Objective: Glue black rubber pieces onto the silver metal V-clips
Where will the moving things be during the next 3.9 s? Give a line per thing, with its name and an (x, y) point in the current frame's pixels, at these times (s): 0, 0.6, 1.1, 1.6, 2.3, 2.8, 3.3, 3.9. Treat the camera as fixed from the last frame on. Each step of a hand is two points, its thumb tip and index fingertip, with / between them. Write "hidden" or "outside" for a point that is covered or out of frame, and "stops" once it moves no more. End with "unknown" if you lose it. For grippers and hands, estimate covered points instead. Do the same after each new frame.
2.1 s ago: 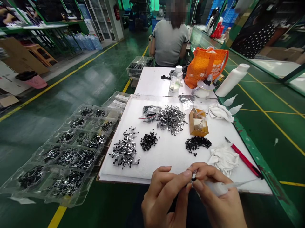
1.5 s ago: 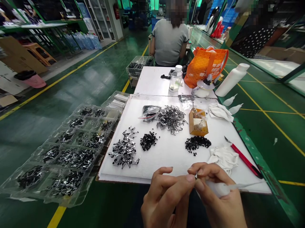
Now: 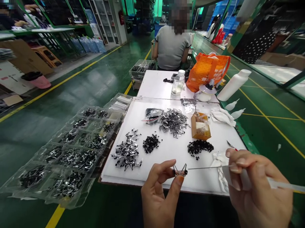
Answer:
small translucent glue bottle with long nozzle: (253, 181) (248, 140) (220, 177) (223, 190) (223, 188) (227, 182) (230, 179) (227, 178)
silver metal V-clip: (180, 171) (178, 172) (182, 173) (197, 176) (185, 172) hidden hidden hidden
thin metal rod: (212, 167) (221, 128) hidden hidden hidden hidden hidden hidden
left hand: (183, 172)/(174, 163) (180, 172)/(171, 163) (179, 175)/(177, 167) (183, 183)/(196, 180) (178, 172)/(180, 164) (121, 159)/(120, 154) (121, 146)/(122, 139) (177, 140)/(177, 135)
right hand: (252, 161)/(241, 168) (234, 124)/(228, 127) (198, 165)/(191, 154) (198, 178)/(197, 176) (200, 171)/(196, 164) unknown

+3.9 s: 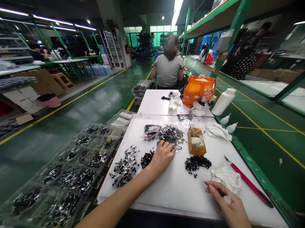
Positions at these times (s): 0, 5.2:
small translucent glue bottle with long nozzle: (227, 199) (268, 168)
left hand: (175, 156)/(175, 151) (151, 179)/(148, 176)
right hand: (209, 184)/(205, 184) (260, 160)/(250, 162)

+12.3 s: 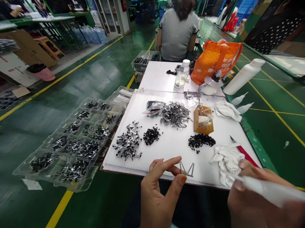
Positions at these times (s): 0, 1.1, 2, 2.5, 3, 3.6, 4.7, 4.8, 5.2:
small translucent glue bottle with long nozzle: (269, 191) (177, 140) (201, 174) (213, 185) (218, 191) (218, 190) (218, 189) (214, 182) (228, 130)
silver metal V-clip: (187, 172) (156, 168) (174, 173) (182, 173) (187, 177) (193, 179) (195, 180) (191, 174) (171, 162)
small black rubber piece: hidden hidden hidden (201, 174) (196, 180) (194, 184) (194, 183) (191, 176) (184, 172)
left hand: (184, 169)/(181, 160) (153, 166)/(156, 165) (171, 169)/(172, 170) (179, 175)/(179, 175) (187, 178)/(186, 177) (192, 182)/(192, 181) (199, 188)/(195, 185) (190, 177)/(188, 177) (168, 157)/(168, 160)
right hand: (270, 192)/(245, 172) (162, 138)/(165, 136) (194, 163)/(195, 161) (199, 175)/(203, 174) (194, 180)/(198, 182) (193, 182)/(196, 185) (194, 179)/(202, 182) (188, 174)/(194, 173) (208, 122)/(211, 117)

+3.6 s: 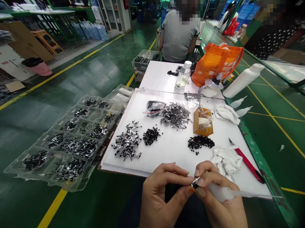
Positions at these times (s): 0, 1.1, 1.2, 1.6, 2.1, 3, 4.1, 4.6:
small translucent glue bottle with long nozzle: (221, 193) (221, 192) (216, 185) (229, 132) (278, 163) (257, 140) (208, 156) (207, 157)
silver metal V-clip: (195, 182) (197, 182) (193, 176) (172, 163) (177, 169) (176, 173) (183, 182) (184, 184)
small black rubber piece: (196, 186) (196, 186) (192, 178) (185, 174) (176, 170) hidden (180, 173) (181, 174)
left hand: (195, 185)/(195, 184) (201, 191)/(198, 187) (192, 179)/(190, 179) (169, 159)/(169, 161) (169, 169)/(174, 173) (172, 162)/(172, 167) (177, 172)/(180, 178) (180, 173)/(179, 178)
right hand: (195, 185)/(198, 188) (196, 181)/(204, 184) (190, 176)/(196, 175) (210, 124)/(212, 119) (272, 143)/(248, 141) (242, 124)/(231, 121) (197, 153)/(199, 155) (197, 152)/(196, 155)

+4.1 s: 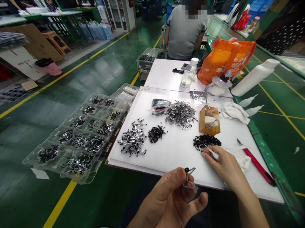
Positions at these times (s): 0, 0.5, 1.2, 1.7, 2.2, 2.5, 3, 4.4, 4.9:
small translucent glue bottle with long nozzle: (214, 155) (213, 156) (221, 161) (229, 162) (222, 185) (222, 184) (224, 183) (230, 188) (226, 185)
silver metal V-clip: (190, 178) (191, 180) (193, 191) (185, 183) (172, 158) (184, 164) (187, 166) (205, 171) (198, 169)
small black rubber piece: (187, 170) (188, 171) hidden hidden (167, 155) (178, 163) (181, 165) hidden hidden
small black rubber piece: hidden hidden hidden hidden hidden (220, 171) (210, 170) hidden (200, 169)
left hand: (184, 168)/(186, 175) (187, 169)/(186, 174) (195, 180)/(190, 169) (182, 171)/(180, 163) (172, 155)/(169, 148) (184, 164)/(178, 153) (185, 167)/(184, 156) (189, 179)/(208, 168) (191, 175)/(204, 163)
right hand: (203, 151)/(204, 153) (203, 151)/(202, 154) (208, 155)/(208, 155) (212, 150)/(213, 150) (224, 165)/(218, 163) (221, 169)/(216, 168) (209, 167)/(210, 169) (203, 171)/(205, 175) (199, 165)/(204, 161)

